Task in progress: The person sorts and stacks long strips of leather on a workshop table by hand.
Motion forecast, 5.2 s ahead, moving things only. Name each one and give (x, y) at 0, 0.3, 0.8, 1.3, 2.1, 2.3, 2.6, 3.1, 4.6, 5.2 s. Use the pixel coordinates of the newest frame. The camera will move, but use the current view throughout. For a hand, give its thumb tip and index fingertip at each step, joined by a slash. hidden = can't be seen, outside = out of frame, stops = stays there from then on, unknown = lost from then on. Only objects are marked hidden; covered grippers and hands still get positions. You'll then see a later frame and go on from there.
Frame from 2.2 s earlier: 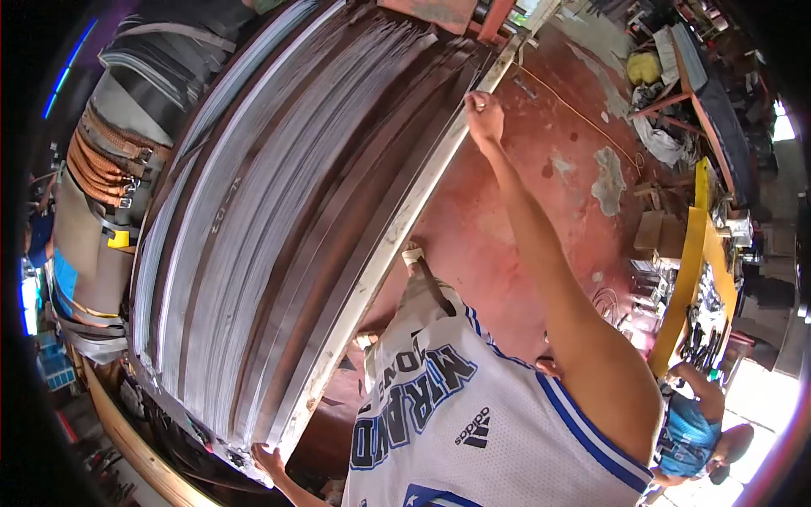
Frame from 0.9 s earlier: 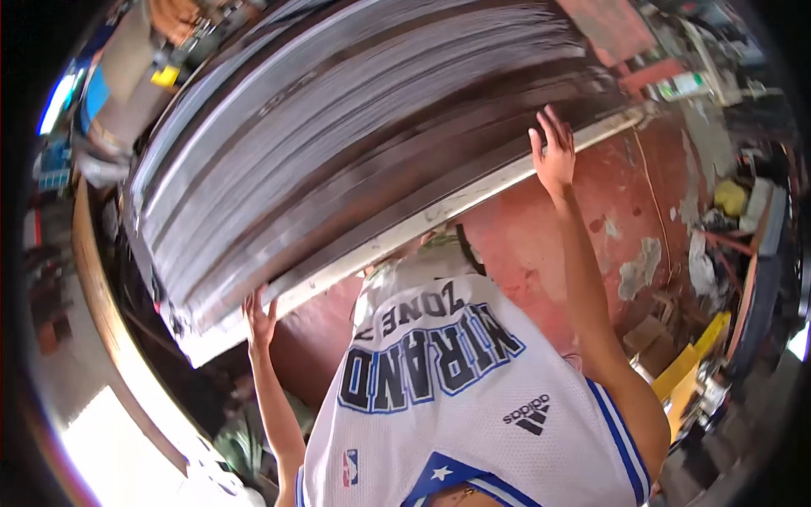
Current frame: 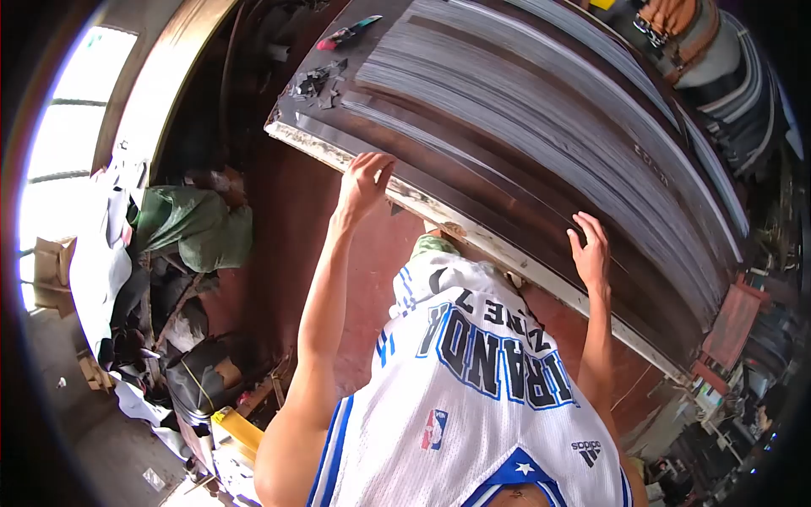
dark brown leather strip: (509, 189) (509, 189) (509, 189) (483, 169) (560, 229) (587, 256) (598, 250) (618, 290) (528, 276) (513, 268)
left hand: (390, 165)/(392, 159) (399, 145)/(402, 137) (431, 136)/(439, 118) (438, 132)/(441, 124) (442, 124)/(434, 101) (534, 201)/(542, 179) (532, 177)/(538, 175) (369, 141)/(377, 142) (294, 148)/(291, 150) (292, 149)/(289, 150)
right hand: (572, 231)/(577, 215) (572, 224)/(581, 203) (572, 228)/(578, 211) (501, 167)/(509, 139) (525, 139)/(520, 133) (548, 135)/(552, 128) (737, 228)/(744, 216) (722, 388)/(725, 392) (666, 371)/(665, 374) (660, 374)/(660, 379)

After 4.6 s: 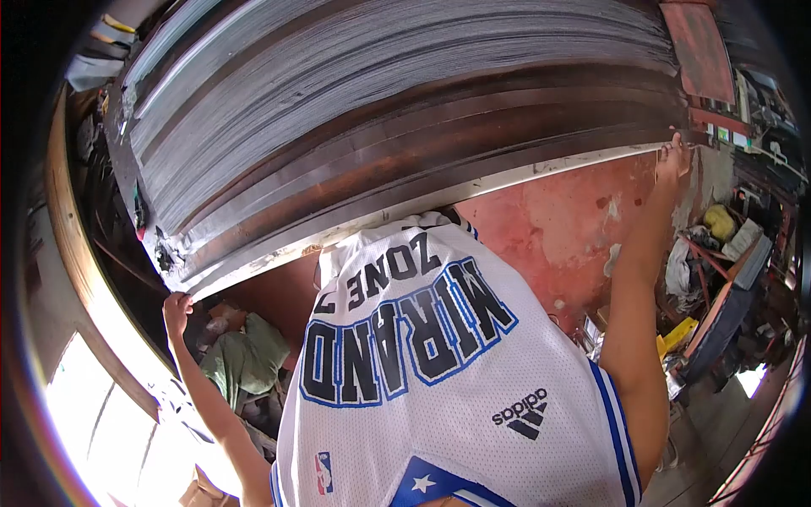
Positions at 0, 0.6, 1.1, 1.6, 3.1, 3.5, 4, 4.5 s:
dark brown leather strip: (412, 195) (403, 194) (335, 212) (346, 190) (360, 172) (359, 162) (364, 160) (365, 162)
left hand: (186, 297)/(187, 299) (188, 295)/(188, 297) (182, 289)/(175, 287) (195, 267)/(192, 261) (209, 283)/(208, 274) (209, 275)/(205, 267) (205, 272)/(205, 264) (203, 264)/(205, 259)
right hand: (674, 132)/(676, 134) (671, 137)/(674, 139) (490, 139)/(487, 127) (475, 167)/(462, 145) (225, 266)/(210, 260) stops

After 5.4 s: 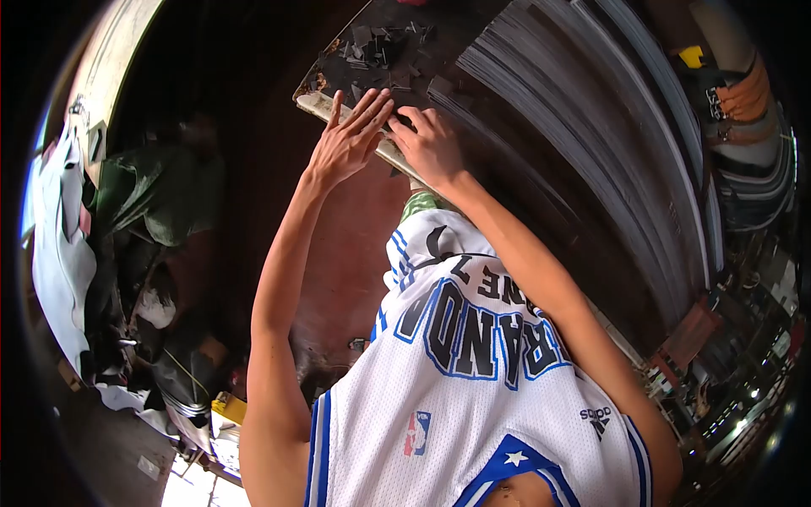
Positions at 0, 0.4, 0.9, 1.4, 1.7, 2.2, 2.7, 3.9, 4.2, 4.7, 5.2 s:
dark brown leather strip: (497, 205) (494, 211) (503, 231) (483, 208) (545, 261) (545, 261) (545, 261) hidden hidden hidden hidden
dark brown leather strip: (554, 192) (554, 192) (554, 192) (586, 206) (609, 254) (640, 302) (697, 366) (609, 273) (560, 235) (514, 201) (506, 229)
left hand: (380, 134)/(394, 103) (375, 133)/(392, 100) (362, 132)/(377, 99) (359, 126)/(362, 85) (379, 118)/(385, 92) (567, 196)/(572, 154) (493, 114)/(519, 109) (292, 97)/(284, 101) (286, 93)/(278, 92) (296, 84)/(300, 76) (353, 71)/(354, 64)
right hand: (393, 136)/(391, 120) (423, 156)/(409, 125) (462, 193)/(453, 164) (500, 155)/(509, 141) (498, 159)/(508, 156) (618, 168)/(632, 157) (728, 352)/(726, 349) (626, 334)/(627, 340) (624, 339)/(625, 341) (503, 235)/(509, 215) (426, 151)/(430, 128)

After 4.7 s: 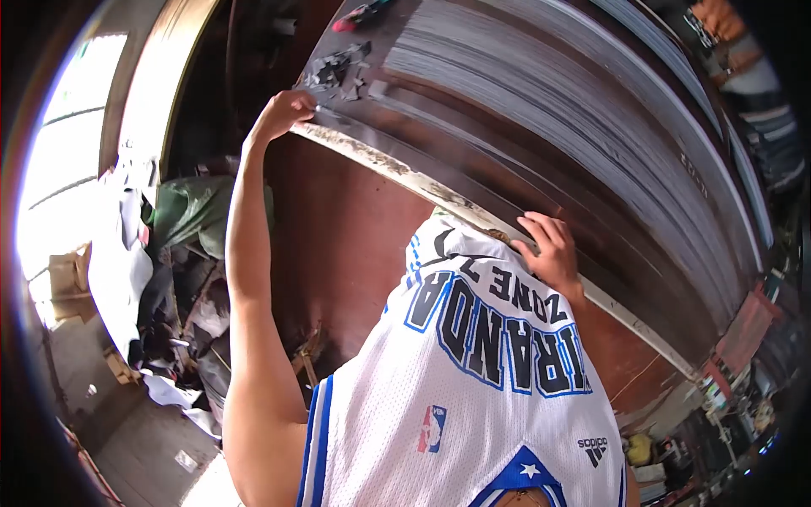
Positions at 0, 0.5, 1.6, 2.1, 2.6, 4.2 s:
dark brown leather strip: (482, 198) (511, 209) (527, 222) (527, 221) (527, 222) (592, 253)
left hand: (311, 113)/(314, 106) (349, 96)/(351, 90) (376, 119)/(376, 112) (369, 122)/(372, 111) (383, 130)/(386, 123) (395, 133)/(401, 124)
right hand: (521, 240)/(525, 219) (429, 161)/(428, 138) (449, 175)/(446, 156) (449, 175)/(447, 158) (455, 173)/(453, 158) (528, 216)/(528, 211)

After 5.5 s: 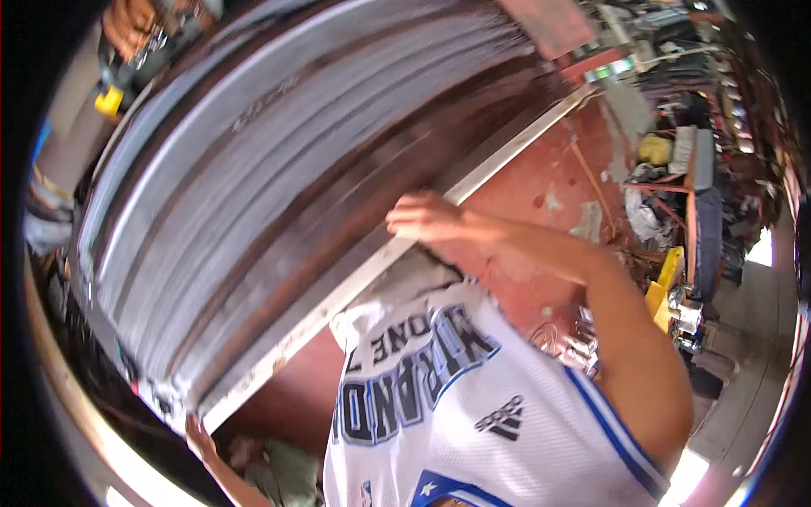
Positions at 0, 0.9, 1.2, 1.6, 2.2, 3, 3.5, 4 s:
dark brown leather strip: (370, 245) (359, 231) (348, 228) (349, 233) (366, 225) (370, 220) (361, 225) (343, 250)
left hand: (196, 421)/(188, 413) (364, 265)/(357, 254) (360, 258)/(355, 250) (342, 270)/(339, 262) (340, 274)/(333, 266) (338, 274)/(332, 265) (342, 275)/(335, 265) (352, 281)/(337, 271)
right hand: (398, 234)/(395, 229) (396, 230)/(391, 226) (406, 222)/(387, 222) (450, 184)/(430, 181) (515, 139)/(500, 126) (520, 126)/(505, 118) (506, 134)/(506, 131) (505, 144)/(499, 140)

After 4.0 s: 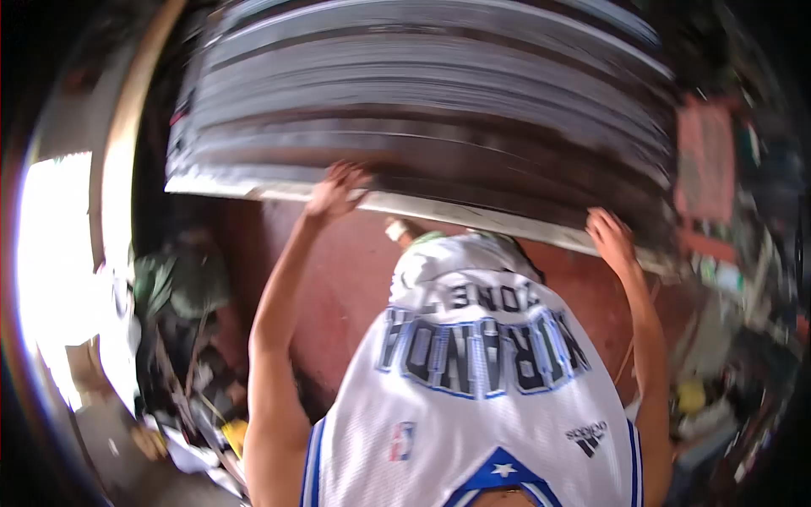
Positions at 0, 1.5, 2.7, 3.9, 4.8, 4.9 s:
brown leather strip marked XL-127: (413, 16) (413, 16) outside (392, 69) (426, 188) (424, 187)
left hand: (366, 192)/(364, 174) (182, 214)/(166, 198) (237, 22)/(243, 11) (117, 152)/(119, 151) (156, 163)/(157, 163) (158, 164)/(158, 164)
right hand: (592, 227)/(590, 217) (281, 146)/(293, 146) (234, 102)/(245, 97) (702, 91)/(693, 73) (692, 233)/(697, 250) (690, 231)/(696, 248)

